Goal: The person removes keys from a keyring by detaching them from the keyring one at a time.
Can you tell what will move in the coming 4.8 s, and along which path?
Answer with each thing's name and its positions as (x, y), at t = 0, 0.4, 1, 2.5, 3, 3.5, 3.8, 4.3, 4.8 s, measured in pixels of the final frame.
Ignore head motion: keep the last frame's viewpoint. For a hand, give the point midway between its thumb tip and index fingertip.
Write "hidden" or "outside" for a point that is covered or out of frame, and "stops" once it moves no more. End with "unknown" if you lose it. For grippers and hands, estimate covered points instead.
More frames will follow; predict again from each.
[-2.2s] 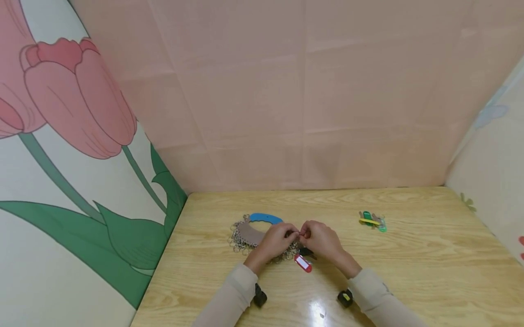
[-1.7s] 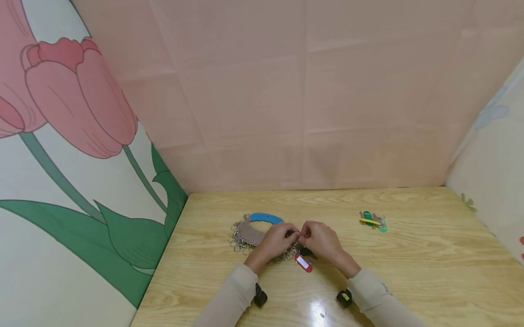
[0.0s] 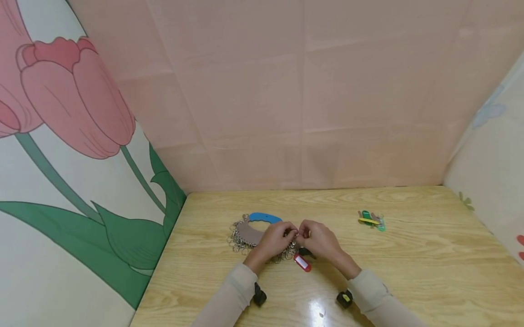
right hand: (309, 238) (310, 236) (311, 237) (311, 235) (312, 233) (312, 230) (313, 228) (314, 226) (317, 220)

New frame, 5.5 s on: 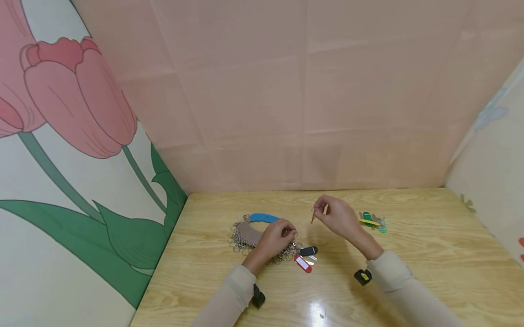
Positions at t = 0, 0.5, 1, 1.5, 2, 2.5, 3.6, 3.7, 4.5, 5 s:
key with red tag: (313, 217) (317, 213) (323, 210) (328, 209) (333, 207) (339, 205) (349, 207) (350, 208) (354, 213) (356, 214)
right hand: (326, 211) (331, 207) (337, 203) (342, 201) (348, 200) (353, 198) (364, 200) (364, 201) (369, 205) (371, 207)

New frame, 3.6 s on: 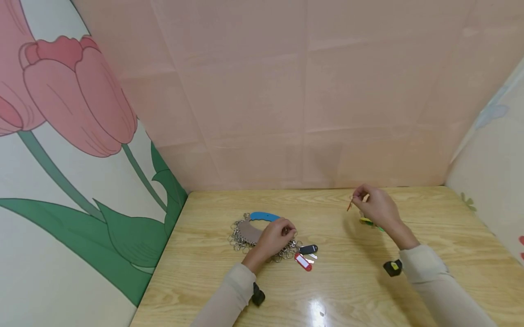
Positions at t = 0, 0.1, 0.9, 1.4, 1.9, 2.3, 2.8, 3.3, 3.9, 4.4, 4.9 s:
key with red tag: (350, 205) (351, 206) (354, 211) (356, 213) (357, 213) (360, 215) stops
right hand: (364, 199) (364, 200) (369, 204) (371, 206) (372, 206) (375, 208) (379, 210) (382, 212) (387, 216) stops

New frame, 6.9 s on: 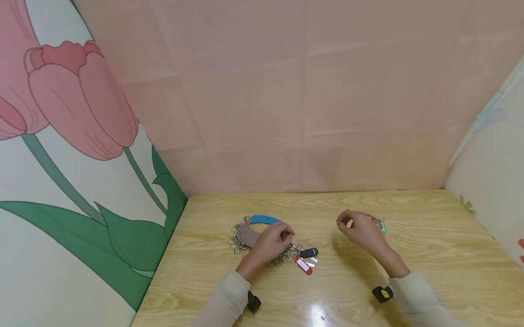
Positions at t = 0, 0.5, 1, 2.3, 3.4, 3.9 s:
left hand: (303, 237) (307, 237) (311, 243) (312, 250) (309, 249) (310, 247)
right hand: (348, 224) (330, 233) (317, 247) (315, 253) (317, 244) (320, 241)

